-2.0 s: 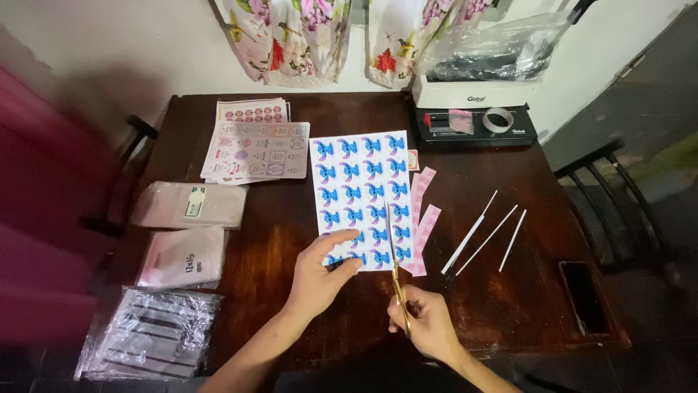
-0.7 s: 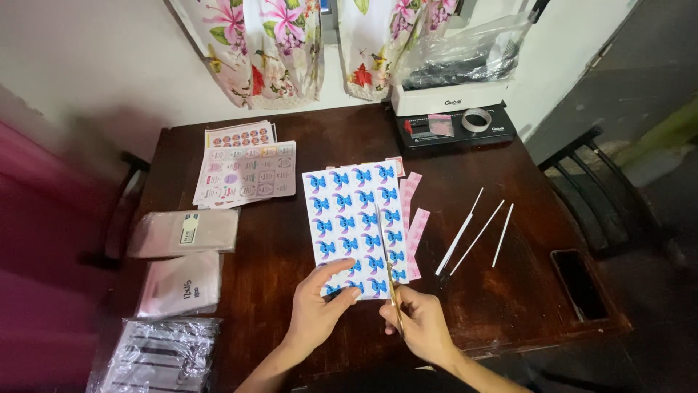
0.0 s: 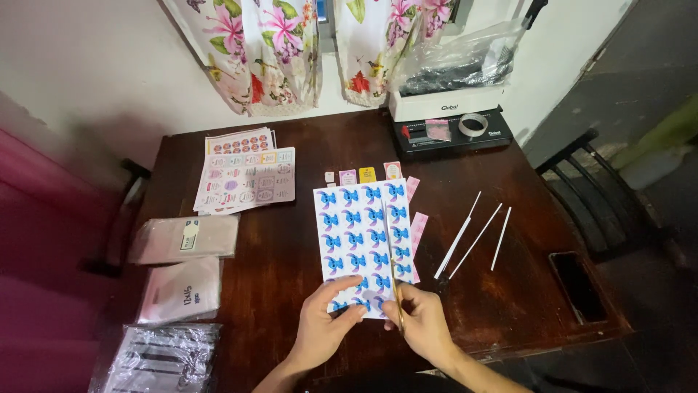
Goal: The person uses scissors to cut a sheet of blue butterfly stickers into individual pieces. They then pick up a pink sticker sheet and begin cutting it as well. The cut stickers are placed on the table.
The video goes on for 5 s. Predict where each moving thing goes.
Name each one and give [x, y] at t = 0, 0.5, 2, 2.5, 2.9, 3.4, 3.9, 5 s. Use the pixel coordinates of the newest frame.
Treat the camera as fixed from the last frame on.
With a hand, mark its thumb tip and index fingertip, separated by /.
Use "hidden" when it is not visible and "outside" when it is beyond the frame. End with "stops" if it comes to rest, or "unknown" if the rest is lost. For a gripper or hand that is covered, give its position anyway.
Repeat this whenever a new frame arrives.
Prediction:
gold-handled scissors: [394, 278] [393, 278] [375, 273] [349, 293] [327, 315] [376, 291] [395, 290] [390, 291]
blue sticker sheet: [363, 247] [361, 248] [344, 273] [261, 228] [235, 235] [258, 221] [335, 184] [341, 198]
blue sticker strip: hidden hidden [368, 236] [368, 236] [348, 266] [350, 293] stops
left hand: [362, 309]/[360, 281] [361, 309]/[359, 281] [350, 321]/[347, 297] [280, 273]/[271, 251] [260, 283]/[247, 258] [280, 275]/[268, 242] [349, 251]/[340, 211] [354, 265]/[344, 223]
right hand: [383, 302]/[390, 312] [383, 302]/[387, 310] [366, 281]/[371, 294] [359, 316]/[362, 313] [357, 325]/[350, 317] [378, 316]/[384, 306] [399, 328]/[400, 324] [394, 330]/[397, 330]

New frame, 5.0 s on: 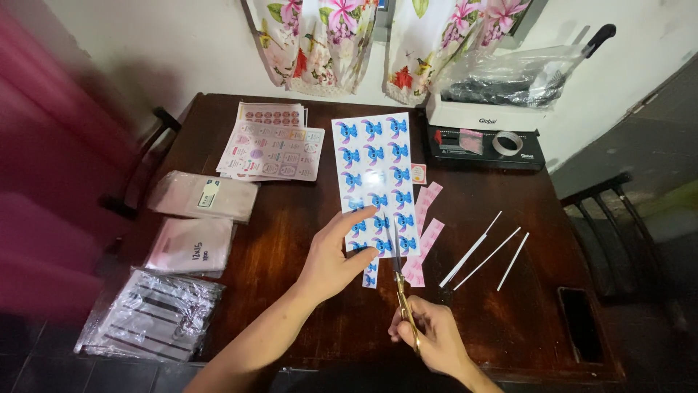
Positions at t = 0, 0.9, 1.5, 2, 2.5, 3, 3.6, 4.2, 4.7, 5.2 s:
blue sticker sheet: [375, 184] [372, 185] [380, 200] [377, 203] [386, 217] [384, 217] [379, 220] [387, 251] stops
left hand: [374, 253]/[373, 210] [372, 253]/[371, 212] [377, 268]/[376, 226] [375, 272]/[376, 229] [380, 281]/[384, 240] [381, 283]/[383, 241] [367, 267]/[365, 226] [368, 274]/[371, 243] stops
right hand: [399, 324]/[399, 325] [392, 321]/[401, 330] [392, 320]/[396, 326] [395, 321]/[398, 331] [393, 313]/[397, 321] [391, 312]/[394, 321] [388, 314]/[394, 323] [393, 302]/[391, 310] [391, 303]/[388, 308] [388, 304]/[387, 307]

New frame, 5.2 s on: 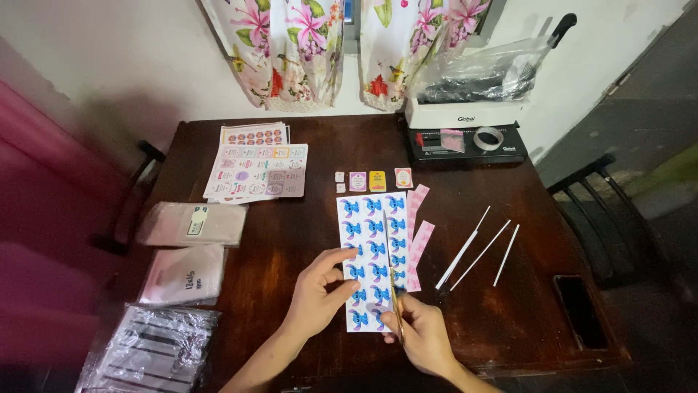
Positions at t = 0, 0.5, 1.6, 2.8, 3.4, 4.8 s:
gold-handled scissors: [393, 288] [389, 287] [379, 276] [374, 287] [376, 287] [383, 293]
blue sticker sheet: [373, 261] [366, 274] [338, 264] [338, 198] [337, 200] [358, 224]
left hand: [358, 286]/[358, 254] [353, 299]/[354, 267] [332, 282]/[330, 256] [340, 241]/[330, 203] [341, 241]/[329, 202] [359, 264]/[351, 224]
right hand: [381, 313]/[382, 315] [378, 309]/[387, 319] [372, 294]/[375, 306] [378, 332]/[385, 336] [378, 333]/[389, 339] [379, 326]/[388, 333]

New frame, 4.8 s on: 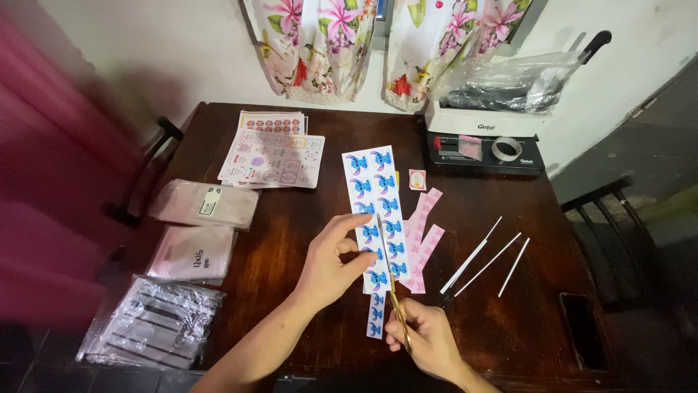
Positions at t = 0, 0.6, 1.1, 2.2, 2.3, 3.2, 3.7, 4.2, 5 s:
gold-handled scissors: [392, 290] [386, 292] [392, 290] [394, 287] [395, 287] [393, 289] [384, 286] [391, 225] [388, 210]
blue sticker sheet: [376, 218] [366, 226] [382, 255] [384, 269] [387, 274] [380, 278] [370, 278] [329, 271] [326, 244]
left hand: [373, 258]/[370, 218] [351, 229]/[349, 200] [368, 253]/[368, 225] [372, 268]/[373, 238] [374, 273]/[376, 242] [372, 277]/[375, 245] [364, 273]/[367, 249] [333, 266]/[352, 242] [345, 246]/[345, 245]
right hand: [385, 322]/[393, 330] [380, 329]/[392, 336] [384, 321]/[389, 330] [384, 314]/[392, 323] [385, 314]/[392, 321] [381, 316]/[392, 326] [373, 297]/[380, 313] [379, 250]/[384, 252] [374, 244]/[376, 246]

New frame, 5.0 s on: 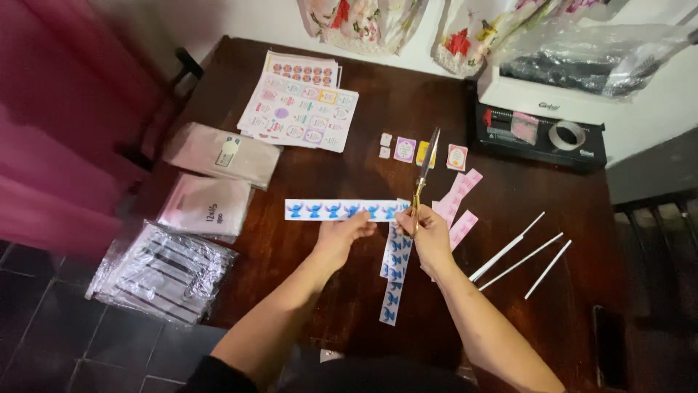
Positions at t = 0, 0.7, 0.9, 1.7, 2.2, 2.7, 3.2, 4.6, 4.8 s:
gold-handled scissors: [421, 181] [383, 253] [383, 251] [383, 251] [381, 250] [372, 247] [369, 245] [367, 193] [370, 196]
blue sticker sheet: [347, 210] [340, 210] [340, 209] [342, 209] [340, 209] [332, 212] [330, 213] [294, 239] [298, 234]
left hand: [366, 214]/[367, 212] [362, 210]/[367, 207] [362, 210]/[368, 206] [365, 210]/[369, 208] [363, 210]/[367, 207] [353, 212]/[358, 209] [351, 214]/[355, 211] [323, 232]/[322, 231] [327, 229]/[327, 227]
right hand: [399, 216]/[400, 219] [382, 278]/[380, 287] [382, 277]/[380, 287] [380, 277]/[380, 286] [378, 275]/[379, 285] [369, 272]/[370, 282] [366, 268]/[371, 282] [371, 217]/[376, 213] [369, 222]/[373, 218]

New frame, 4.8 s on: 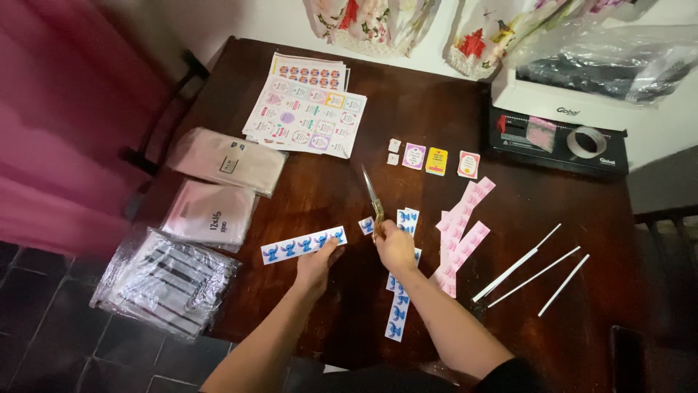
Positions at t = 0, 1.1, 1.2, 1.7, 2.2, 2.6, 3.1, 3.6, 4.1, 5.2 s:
gold-handled scissors: [377, 207] [383, 276] [383, 271] [379, 269] [378, 269] [380, 269] [377, 268] [374, 285] [417, 222] [379, 268]
blue sticker sheet: [304, 245] [340, 234] [343, 235] [340, 235] [340, 235] [344, 235] [334, 235] [334, 239] [357, 252] [353, 239]
left hand: [334, 240]/[334, 238] [349, 235]/[355, 231] [353, 235]/[362, 231] [349, 237]/[357, 235] [351, 236]/[359, 234] [355, 235]/[364, 233] [352, 235]/[359, 232] [351, 238]/[357, 236] [371, 256]/[376, 250] [358, 242]/[364, 236]
right hand: [376, 234]/[381, 230] [381, 309]/[385, 311] [381, 300]/[383, 304] [379, 298]/[380, 303] [379, 299]/[380, 306] [380, 298]/[381, 307] [375, 295]/[378, 305] [373, 314]/[376, 320] [392, 254]/[396, 254] [377, 293]/[379, 303]

